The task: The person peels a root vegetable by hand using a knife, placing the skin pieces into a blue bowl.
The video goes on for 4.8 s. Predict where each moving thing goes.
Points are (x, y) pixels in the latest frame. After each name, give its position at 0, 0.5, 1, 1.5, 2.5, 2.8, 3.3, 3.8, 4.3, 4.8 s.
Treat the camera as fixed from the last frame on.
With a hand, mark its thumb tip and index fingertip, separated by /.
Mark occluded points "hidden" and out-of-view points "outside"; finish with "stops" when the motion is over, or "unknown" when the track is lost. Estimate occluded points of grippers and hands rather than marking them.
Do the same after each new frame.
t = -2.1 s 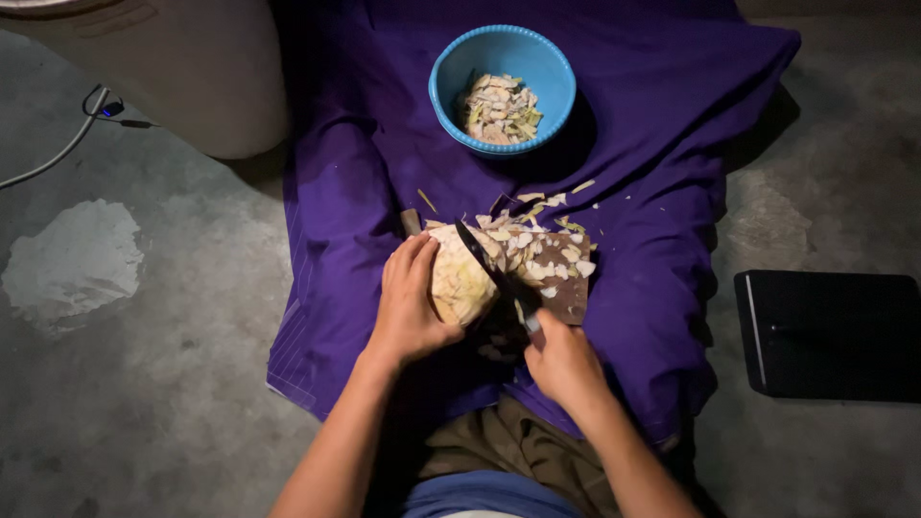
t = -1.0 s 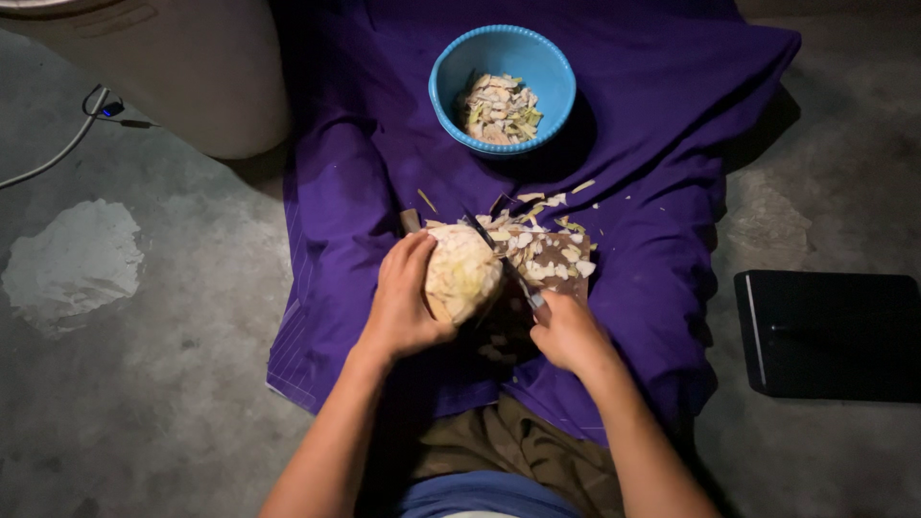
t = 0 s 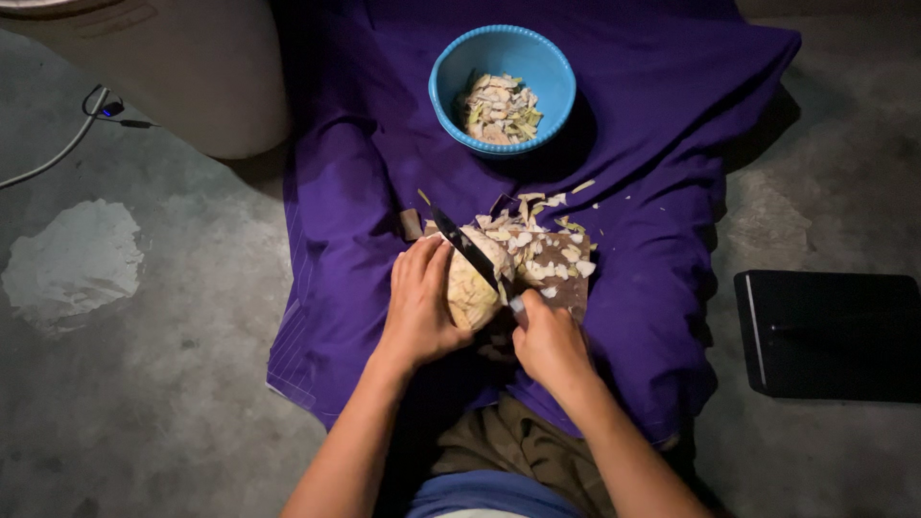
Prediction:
dark-bladed knife with wooden handle: (494, 278) (506, 268) (510, 273) (510, 262) (598, 247) stops
pile of pale peel pieces: (538, 242) (538, 242) (538, 242) (538, 242) (521, 226) (512, 217) (516, 215) (503, 215) (552, 160) (496, 111)
left hand: (469, 324)/(446, 241) (463, 328)/(443, 247) (463, 338)/(448, 253) (465, 335)/(447, 253) (490, 337)/(461, 253) stops
right hand: (520, 327)/(525, 305) (528, 316)/(528, 294) (527, 313)/(525, 294) (532, 301)/(529, 286) (524, 248)/(530, 240) (500, 233)/(514, 202) (520, 201)/(523, 200) (473, 225)/(490, 211) (538, 160)/(547, 144) (535, 207)/(536, 182)

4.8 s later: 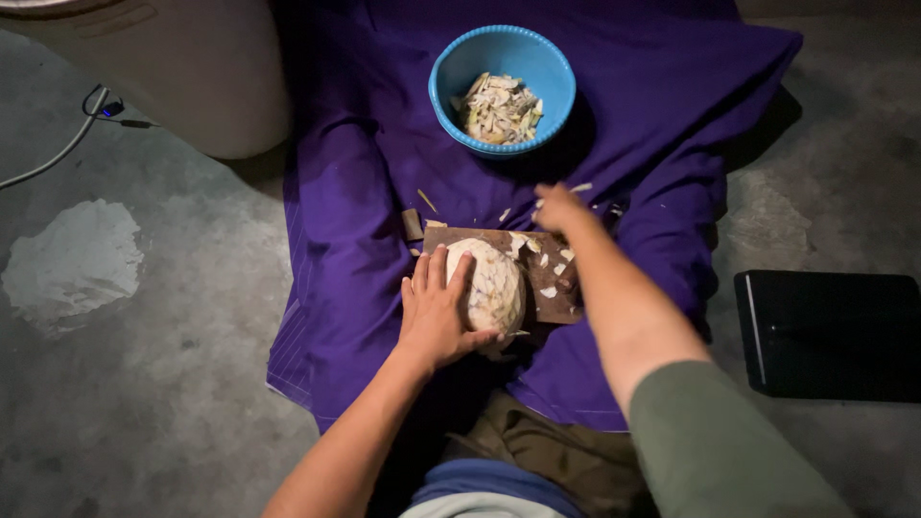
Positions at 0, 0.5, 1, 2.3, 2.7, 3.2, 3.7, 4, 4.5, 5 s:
pale round root vegetable: (482, 288) (476, 281) (471, 279) (464, 263) (464, 263) (464, 263) (464, 263) (464, 263) (475, 265) (502, 276)
dark-bladed knife with wooden handle: (607, 250) (607, 250) (607, 250) (607, 250) (607, 250) (607, 250) (607, 250) (607, 250) (609, 258) (601, 295)
small handful of peel scraps: (502, 353) (502, 353) (502, 353) (510, 345) (512, 339) (503, 342) (525, 203) (509, 76) (498, 102) hidden
left hand: (493, 338)/(465, 252) (489, 329)/(454, 246) (485, 323)/(448, 244) (505, 359)/(499, 337) (501, 349)/(496, 336) (498, 354)/(506, 337) (510, 229)/(526, 231) (514, 136)/(527, 66) (485, 313)/(460, 220) (506, 315)/(453, 246)
right hand: (539, 206)/(540, 181) (548, 226)/(561, 215) (525, 254)/(517, 221) (533, 354)/(531, 345) (529, 344)/(533, 336) (517, 351)/(513, 340) (542, 221)/(529, 208) (560, 128)/(568, 100) (595, 273)/(615, 250) (606, 316)/(617, 292)

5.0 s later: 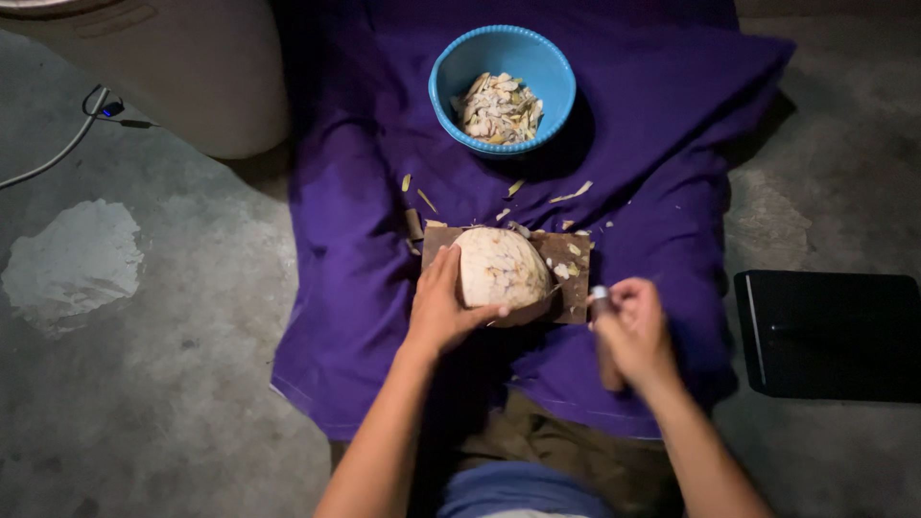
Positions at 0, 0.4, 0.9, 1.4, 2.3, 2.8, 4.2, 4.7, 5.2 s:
dark-bladed knife with wooden handle: (597, 292) (511, 288) (516, 303) (510, 303) (506, 277) (517, 293) (519, 277) (517, 266) (509, 250)
left hand: (503, 314)/(450, 245) (506, 310)/(457, 241) (511, 323)/(457, 244) (517, 328)/(451, 252) stops
right hand: (603, 314)/(614, 290) (544, 342)/(538, 302) (536, 348)/(546, 315) (544, 346)/(549, 322) (548, 305)/(542, 296) (563, 321)/(554, 312) (566, 306)/(554, 294) (556, 286)/(544, 277) (539, 265)/(534, 262)

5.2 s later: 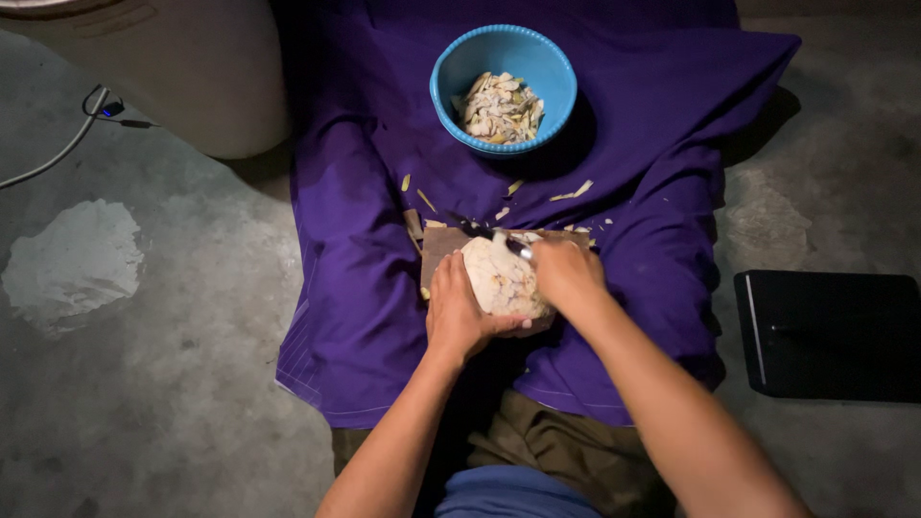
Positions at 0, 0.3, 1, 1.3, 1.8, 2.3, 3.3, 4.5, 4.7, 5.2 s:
dark-bladed knife with wooden handle: (515, 248) (514, 276) (516, 282) (500, 261) (500, 259) (500, 250) (518, 304) (524, 283) (525, 284) (518, 268)
right hand: (544, 262)/(539, 259) (558, 306)/(545, 293) (559, 304)/(553, 298) (534, 277)/(530, 271) (535, 274)/(532, 269) (532, 263)/(529, 259) (558, 341)/(554, 327) (567, 313)/(557, 301) (568, 310)/(559, 300) (558, 288)/(549, 282)

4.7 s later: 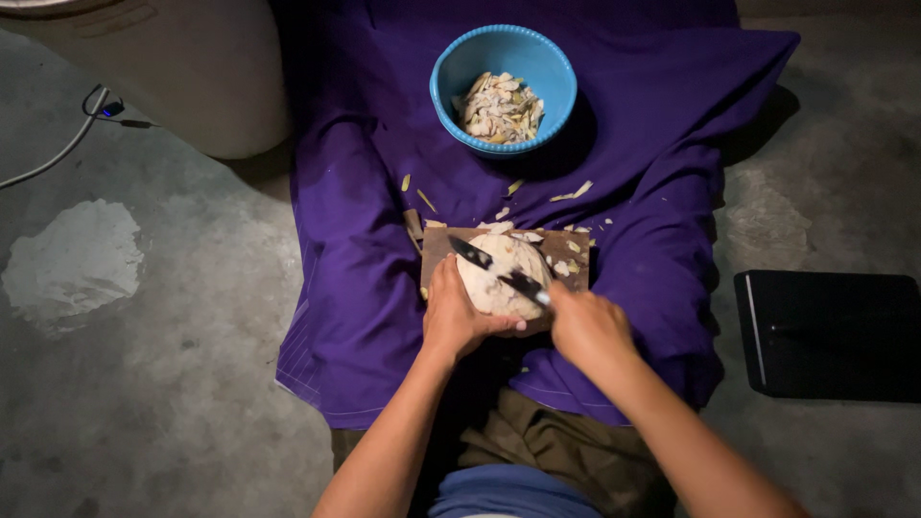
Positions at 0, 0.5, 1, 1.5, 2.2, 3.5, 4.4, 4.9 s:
dark-bladed knife with wooden handle: (524, 285) (516, 268) (513, 257) (513, 248) (525, 294) (535, 281) (530, 265) (534, 259)
right hand: (566, 310)/(557, 300) (557, 288)/(547, 283) (546, 271)/(541, 269) (541, 261)/(539, 258) (556, 335)/(556, 318) (567, 323)/(563, 304) (565, 300)/(556, 283) (565, 290)/(554, 275)

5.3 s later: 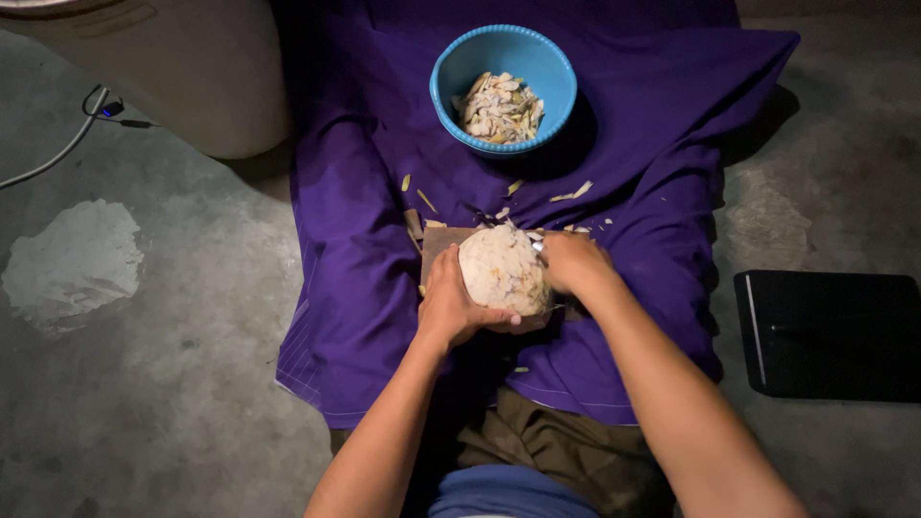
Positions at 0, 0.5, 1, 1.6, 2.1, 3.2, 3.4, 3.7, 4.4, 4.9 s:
pale round root vegetable: (501, 278) (509, 277) (480, 271) stops
dark-bladed knife with wooden handle: (531, 242) (536, 306) (499, 279) (507, 273) (513, 269) (509, 247) (515, 242) (555, 252) (507, 291) (507, 274)
left hand: (514, 323)/(446, 242) (510, 322)/(474, 234) (488, 318)/(437, 231) stops
right hand: (547, 267)/(546, 255) (556, 361)/(565, 335) (535, 315)/(530, 296) (542, 305)/(534, 290) (547, 302)/(538, 283) (539, 273)/(529, 261) (536, 262)/(532, 254) (551, 282)/(551, 280) (520, 339)/(532, 311) (536, 312)/(532, 297)

